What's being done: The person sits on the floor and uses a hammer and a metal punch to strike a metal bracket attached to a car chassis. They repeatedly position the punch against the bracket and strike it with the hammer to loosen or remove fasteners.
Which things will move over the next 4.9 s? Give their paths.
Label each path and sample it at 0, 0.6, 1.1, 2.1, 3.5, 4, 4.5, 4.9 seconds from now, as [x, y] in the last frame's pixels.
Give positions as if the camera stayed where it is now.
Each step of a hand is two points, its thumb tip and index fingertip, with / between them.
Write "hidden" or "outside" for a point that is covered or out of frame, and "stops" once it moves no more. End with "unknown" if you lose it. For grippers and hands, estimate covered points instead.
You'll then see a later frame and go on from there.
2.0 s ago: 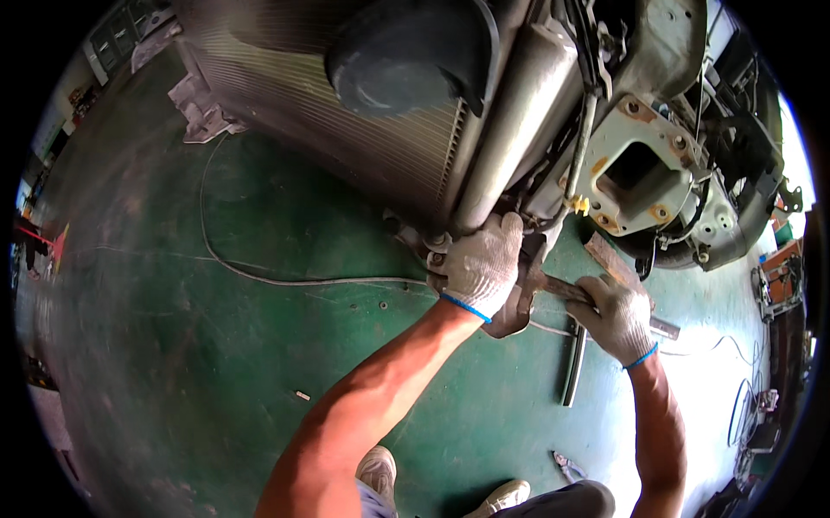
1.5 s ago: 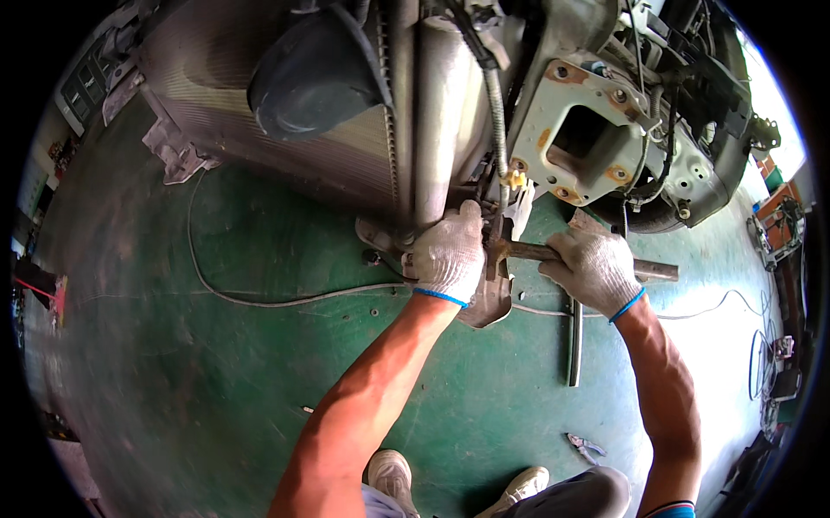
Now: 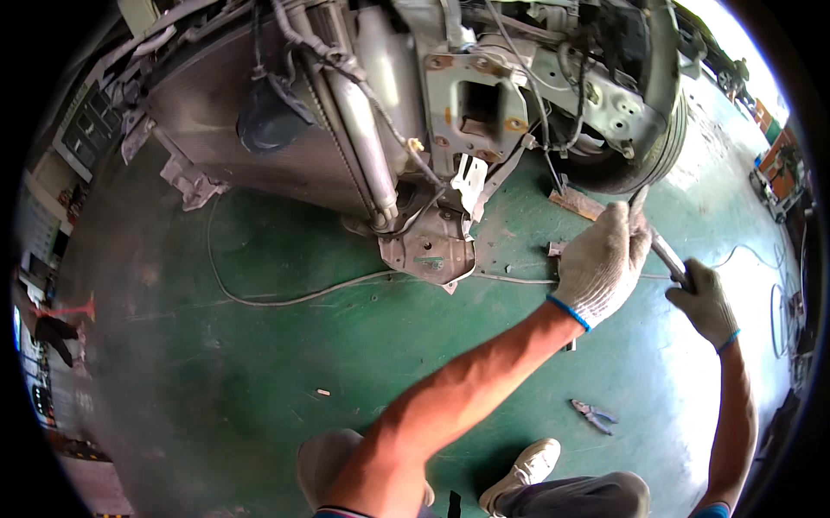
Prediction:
slim cross-peen hammer with long metal handle: [661, 249] [583, 217] [524, 230] [503, 182] [534, 189] [500, 141] [503, 156] [504, 147]
left hand: [640, 229]/[626, 210] [454, 123]/[445, 125] [416, 132]/[406, 132] [430, 185]/[413, 190] [416, 131]/[406, 130] [406, 137]/[406, 129] [405, 132]/[397, 142] [406, 133]/[396, 139]
right hand: [670, 291]/[683, 291] [577, 245]/[584, 233] [519, 245]/[534, 230] [512, 187]/[508, 183] [526, 205]/[536, 198] [500, 162]/[519, 154] [509, 174]/[527, 160] [503, 167]/[520, 155]

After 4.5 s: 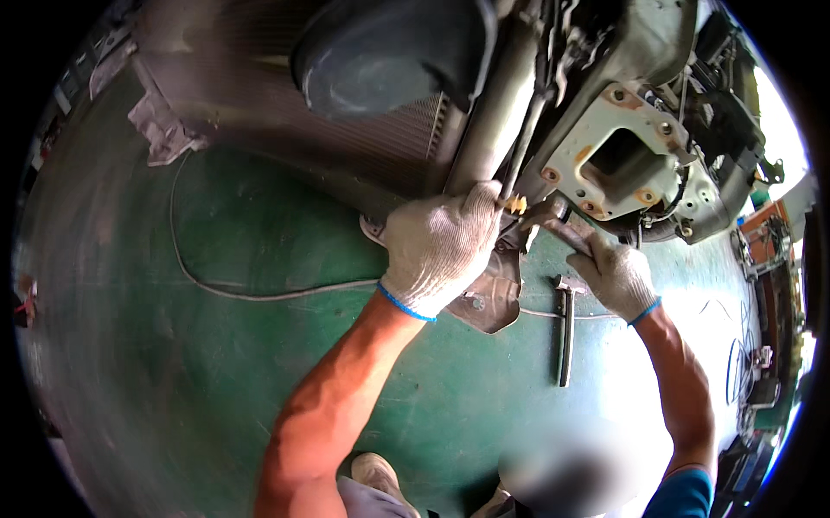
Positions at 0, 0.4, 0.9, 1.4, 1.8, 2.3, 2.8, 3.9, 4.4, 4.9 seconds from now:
slim cross-peen hammer with long metal handle: [571, 236] [584, 234] [584, 236] [592, 248] [588, 243] [583, 252] [550, 382] [552, 292] [559, 294] [562, 297]
left hand: [510, 199]/[492, 205] [513, 203]/[494, 203] [508, 201]/[489, 202] [508, 203]/[486, 207] [501, 206]/[483, 202] [491, 206]/[481, 198] [499, 258]/[485, 248] [519, 233]/[519, 224] [517, 237]/[522, 222] [512, 237]/[518, 221]
right hand: [575, 259]/[591, 246] [581, 259]/[594, 245] [583, 258]/[599, 251] [593, 271]/[612, 265] [594, 266]/[609, 256] [596, 283]/[614, 279] [553, 403]/[561, 398] [547, 292]/[533, 304] [549, 296]/[537, 298] [555, 304]/[543, 306]

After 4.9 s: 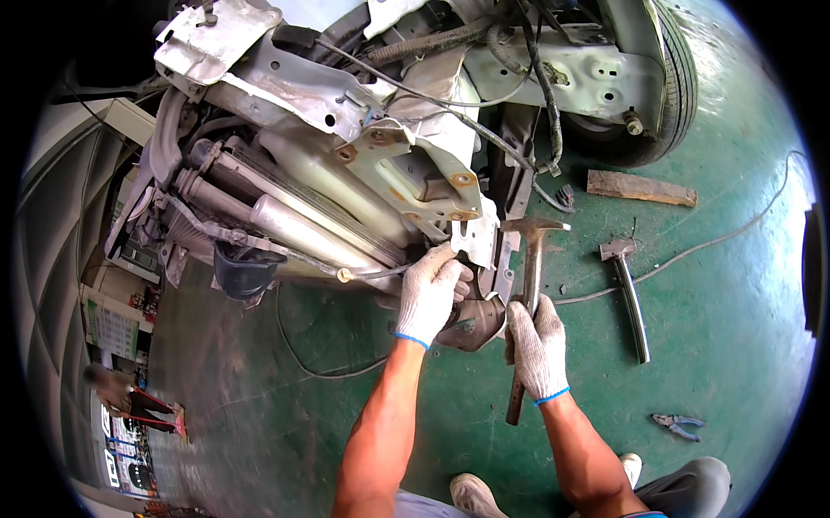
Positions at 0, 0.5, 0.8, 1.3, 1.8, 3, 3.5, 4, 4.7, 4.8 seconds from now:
slim cross-peen hammer with long metal handle: [530, 291] [525, 300] [494, 288] [503, 278] [462, 293] [532, 288] [524, 305] [506, 277] [519, 269] [511, 280]
left hand: [456, 265]/[463, 246] [460, 272]/[454, 252] [486, 279]/[472, 269] [496, 279]/[489, 275] [476, 273]/[460, 284] [464, 273]/[448, 258] [455, 277]/[429, 247] [471, 282]/[436, 244] [459, 284]/[429, 256] [461, 283]/[435, 253]
right hand: [516, 304]/[517, 307] [513, 305]/[509, 294] [486, 300]/[495, 267] [493, 293]/[502, 264] [452, 319]/[464, 290] [511, 320]/[512, 308] [508, 316]/[515, 299] [507, 296]/[521, 274] [518, 285]/[544, 271] [510, 301]/[534, 287]

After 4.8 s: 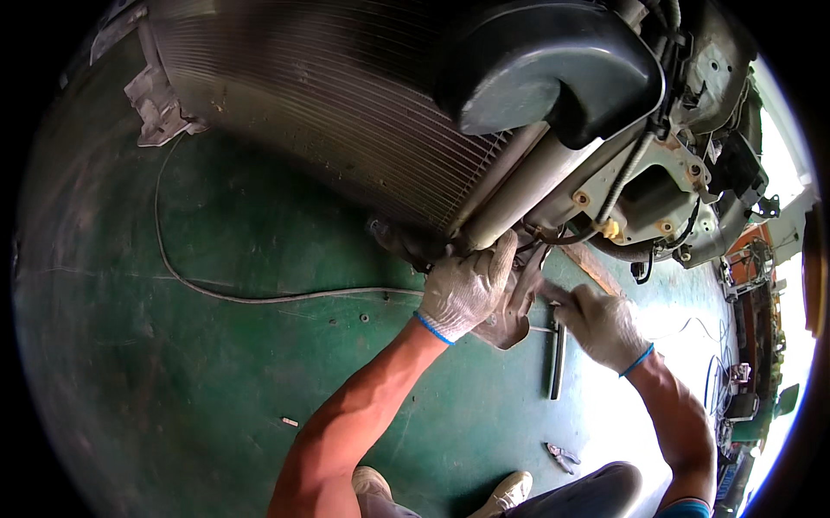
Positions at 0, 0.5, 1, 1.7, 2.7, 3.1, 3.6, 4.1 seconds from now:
slim cross-peen hammer with long metal handle: [562, 297] [552, 317] [537, 340] [563, 301] [564, 308] [564, 335] [571, 296] [565, 290]
left hand: [501, 270]/[505, 227] [494, 267]/[499, 225] [493, 265]/[495, 228] [491, 266]/[498, 230] [483, 266]/[492, 232] [484, 278]/[486, 246] [513, 265]/[512, 233] [512, 252]/[512, 228]
right hand: [558, 315]/[576, 312] [547, 333]/[566, 327] [535, 356]/[554, 343] [574, 313]/[588, 315] [573, 333]/[587, 336] [569, 356]/[569, 357] [572, 302]/[556, 303] [572, 295]/[555, 274]

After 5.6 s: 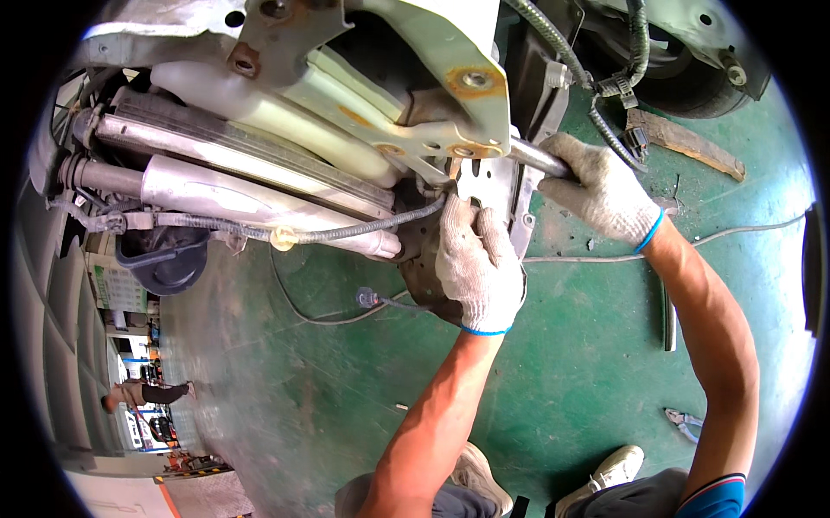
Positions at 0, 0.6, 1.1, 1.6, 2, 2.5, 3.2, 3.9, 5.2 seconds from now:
slim cross-peen hammer with long metal handle: [538, 158] [629, 279] [601, 294] [551, 326] [624, 377] [588, 413] [600, 407] [601, 411] [613, 376]
corrugated wire with black plug connector: [418, 307] [418, 307] [418, 307] [418, 307] [455, 255] [455, 262] [451, 273] [400, 264] [422, 264]
left hand: [488, 210]/[467, 185] [472, 213]/[462, 190] [474, 217]/[468, 189] [478, 214]/[470, 194] [460, 237]/[460, 219] [464, 280]/[454, 267] [426, 324]/[413, 294] [349, 306]/[344, 290] [384, 297]/[369, 291]
right hand: [549, 189]/[540, 158] [590, 284]/[596, 266] [532, 254]/[547, 247] [528, 256]/[539, 252] [611, 315]/[612, 317] [588, 388]/[593, 389] [583, 404]/[590, 394] [586, 418]/[584, 421] [620, 366]/[630, 366]

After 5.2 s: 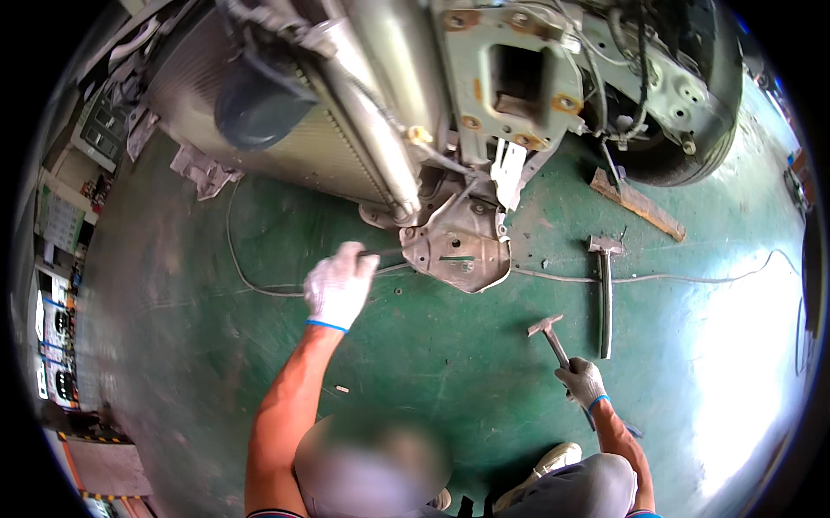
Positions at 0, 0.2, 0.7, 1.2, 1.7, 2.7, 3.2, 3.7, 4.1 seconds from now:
slim cross-peen hammer with long metal handle: [564, 363] [578, 358] [620, 365] stops
corrugated wire with black plug connector: [425, 233] [438, 244] [553, 226] [548, 235] [567, 137] [574, 170] stops
left hand: [372, 262]/[356, 256] [378, 289]/[362, 282] [578, 281]/[568, 286] [505, 190]/[513, 197] [496, 140]/[513, 142] [534, 357]/[528, 356] [494, 377]/[486, 375] [503, 377]/[491, 369] [490, 365]/[481, 355]
right hand: [559, 372]/[568, 374] [569, 362]/[577, 354] [585, 302]/[566, 302] [561, 305]/[553, 282] [570, 183]/[570, 179] [576, 321]/[588, 295] [552, 380]/[558, 367] [548, 363]/[556, 349] [595, 318]/[597, 320]

